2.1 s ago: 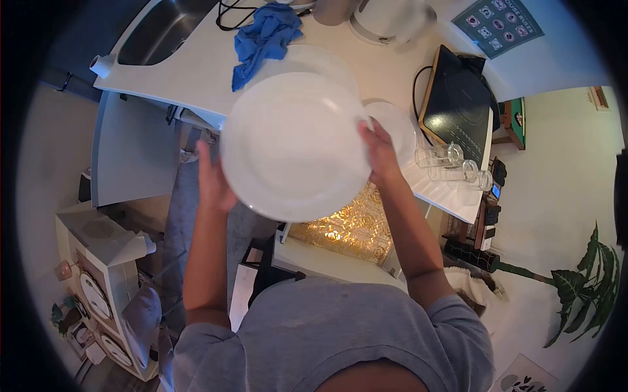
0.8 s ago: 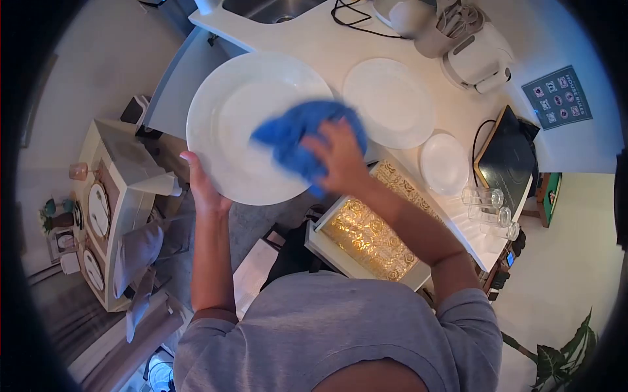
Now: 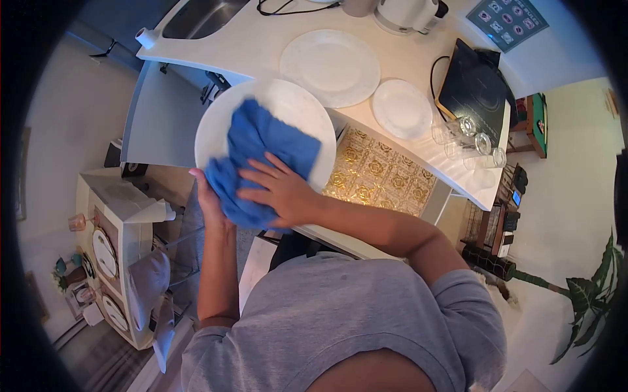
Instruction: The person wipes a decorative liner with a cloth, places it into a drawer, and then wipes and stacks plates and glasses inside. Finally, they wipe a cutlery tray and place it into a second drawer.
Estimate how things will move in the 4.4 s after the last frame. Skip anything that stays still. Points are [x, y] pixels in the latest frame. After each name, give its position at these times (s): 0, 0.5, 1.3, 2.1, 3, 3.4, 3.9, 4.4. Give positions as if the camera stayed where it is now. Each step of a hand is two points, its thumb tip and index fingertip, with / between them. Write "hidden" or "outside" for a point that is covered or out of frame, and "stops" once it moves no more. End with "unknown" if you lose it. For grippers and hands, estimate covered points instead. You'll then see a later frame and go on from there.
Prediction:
large white plate: [265, 145] [352, 148] [380, 200] [356, 215] [375, 184] [371, 204] [372, 214] [374, 202]
blue cloth: [260, 159] [346, 193] [408, 219] [379, 172] [386, 218] [403, 215] [422, 222] [439, 203]
left hand: [191, 169]/[217, 153] [294, 157]/[300, 144] [326, 188]/[316, 181] [340, 216]/[344, 207] [361, 215]/[366, 205] [358, 235]/[375, 215] [368, 187]/[367, 182] [363, 183]/[368, 165]
right hand: [266, 216]/[243, 188] [379, 154]/[353, 136] [400, 219]/[404, 213] [357, 195]/[365, 164] [365, 232]/[386, 207] [390, 212]/[398, 199] [411, 229]/[415, 212] [419, 209]/[407, 194]

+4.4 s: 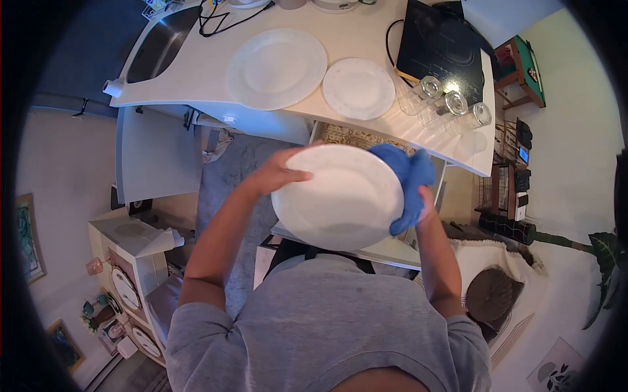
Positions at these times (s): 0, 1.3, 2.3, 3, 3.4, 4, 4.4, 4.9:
large white plate: [338, 196] [379, 192] [349, 175] [328, 181] stops
large white plate: [277, 69] [277, 69] [277, 71] [261, 70] [204, 157] [288, 172] [317, 173] [372, 190]
blue cloth: [410, 183] [416, 216] [367, 193] [399, 202] [324, 158] [330, 147] [343, 188] [313, 164]
left hand: [317, 180]/[323, 159] [249, 106]/[236, 110] [236, 97]/[222, 94] [226, 86]/[229, 81] [175, 167]/[187, 156] [248, 176]/[263, 174] [260, 169]/[276, 166] [320, 180]/[326, 178]
right hand: [391, 193]/[379, 179] [409, 210]/[407, 204] [361, 192]/[364, 188] [394, 201]/[405, 196] [314, 170]/[325, 131] [322, 181]/[315, 157] [344, 233]/[332, 211] [368, 192]/[356, 177]

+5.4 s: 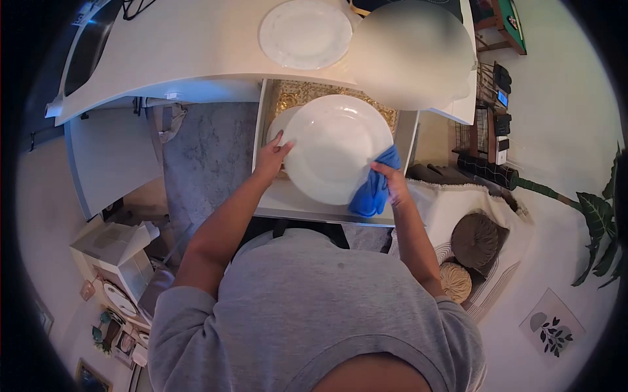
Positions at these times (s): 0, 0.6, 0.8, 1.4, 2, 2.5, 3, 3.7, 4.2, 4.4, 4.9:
large white plate: [338, 149] [309, 137] [305, 137] [310, 136] stops
blue cloth: [376, 184] [334, 157] [331, 159] [357, 159] [363, 114] [343, 107] [387, 206] [382, 160] [404, 125] [352, 107] [371, 188]
small white plate: [305, 34] [305, 33] [305, 33] [297, 31] [296, 32] [323, 63] [370, 169] [363, 157] [403, 156] [451, 156] [451, 156]
small white plate: hidden hidden hidden hidden hidden [291, 32] [291, 32] [279, 32] [280, 54] [362, 102] [343, 158]
left hand: [290, 143]/[289, 140] [273, 39]/[247, 21] [284, 33]/[263, 18] [267, 30]/[249, 25] [269, 18]/[264, 12] [279, 62]/[293, 69] [323, 105]/[321, 103] [269, 24]/[244, 16] [253, 39]/[247, 34] [296, 90]/[298, 86] [334, 132]/[332, 134]
right hand: [373, 165]/[370, 156] [329, 143]/[332, 139] [328, 146]/[338, 144] [362, 155]/[366, 149] [368, 119]/[369, 105] [305, 142]/[309, 104] [396, 178]/[394, 169] [376, 151]/[387, 147] [415, 123]/[408, 106] [335, 123]/[359, 82] [379, 167]/[372, 158]

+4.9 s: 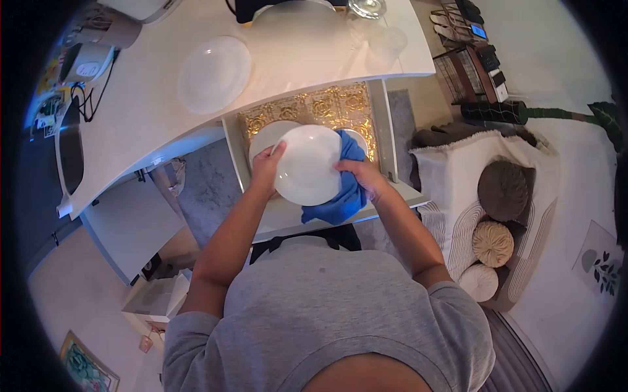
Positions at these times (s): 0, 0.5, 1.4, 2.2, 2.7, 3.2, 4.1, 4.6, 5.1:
blue cloth: [341, 186] [373, 160] [325, 148] [321, 148] [338, 209] [430, 187] [423, 185] [421, 183] [416, 185]
small white plate: [310, 165] [348, 155] hidden [362, 149] [362, 149] hidden hidden hidden hidden
small white plate: [214, 74] [214, 74] [250, 143] [281, 165] [319, 163] [346, 152] [350, 150] [348, 144] [348, 144]
left hand: [286, 145]/[290, 146] [188, 89]/[164, 83] [201, 136]/[217, 127] [253, 149]/[260, 147] [299, 151]/[298, 147] [335, 149]/[330, 146] [336, 140]/[339, 125] [350, 133]/[355, 119] [288, 33]/outside
right hand: [339, 163]/[334, 154] [365, 151]/[371, 148] [316, 139]/[322, 105] [324, 155]/[314, 139] [353, 171]/[350, 165] [437, 189]/[444, 184] [433, 187]/[440, 183] [428, 183]/[435, 179] [426, 176]/[432, 175]

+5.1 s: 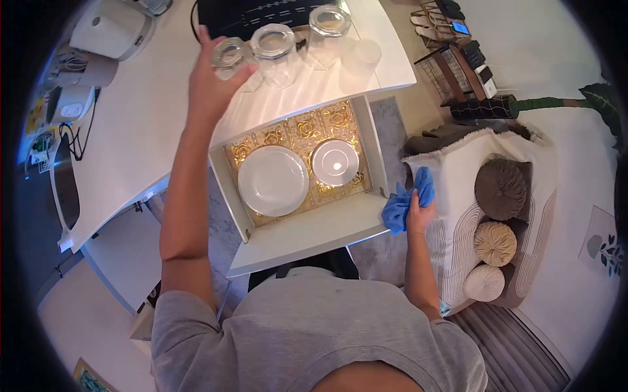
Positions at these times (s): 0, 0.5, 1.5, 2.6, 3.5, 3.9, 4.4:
blue cloth: [407, 201] [407, 202] [406, 200] [411, 188] [368, 145] [362, 148] [360, 147]
clear drinking glass: [234, 64] [276, 180] [312, 125] [312, 125] [312, 125] hidden hidden
clear drinking glass: [277, 55] [277, 55] [277, 55] [320, 166] [331, 121] stops
clear drinking glass: [327, 36] [327, 36] [327, 36] [393, 142] [346, 117] stops
left hand: [251, 65]/[206, 31] [286, 189]/[266, 133] [324, 151]/[309, 124] [331, 183]/[339, 135] [336, 133]/[340, 109] [324, 135]/[328, 103] [327, 133]/[331, 103]
right hand: [416, 191]/[423, 188] [415, 191]/[424, 189] [413, 193]/[419, 193] [401, 155]/[407, 125] [349, 127]/[348, 111] [351, 126]/[349, 108] [351, 129]/[348, 105]

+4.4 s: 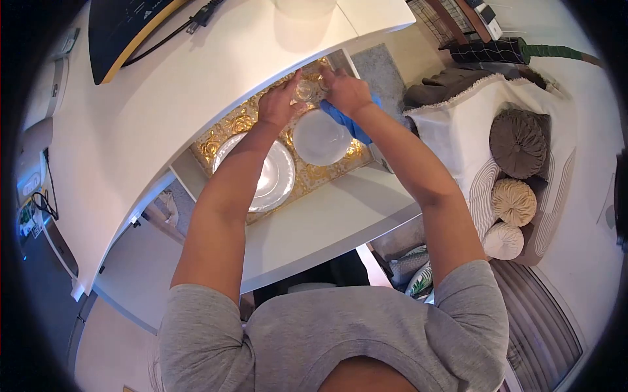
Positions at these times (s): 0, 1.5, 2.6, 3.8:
blue cloth: [348, 118] [377, 34] [409, 223] [365, 175]
translucent plastic cup: [304, 18] outside [384, 181] [292, 93]
white drawer with cutlery tray: hidden [265, 119] [275, 160] [277, 167]
white drawer with gold liner: [289, 169] [289, 169] [289, 169] [322, 221]
left hand: [303, 106]/[300, 67] [197, 173]/[197, 168] [240, 272]/[238, 265] [249, 281]/[247, 278]
right hand: [332, 95]/[324, 65] [317, 2]/outside [383, 212]/[393, 189] [279, 126]/[298, 95]

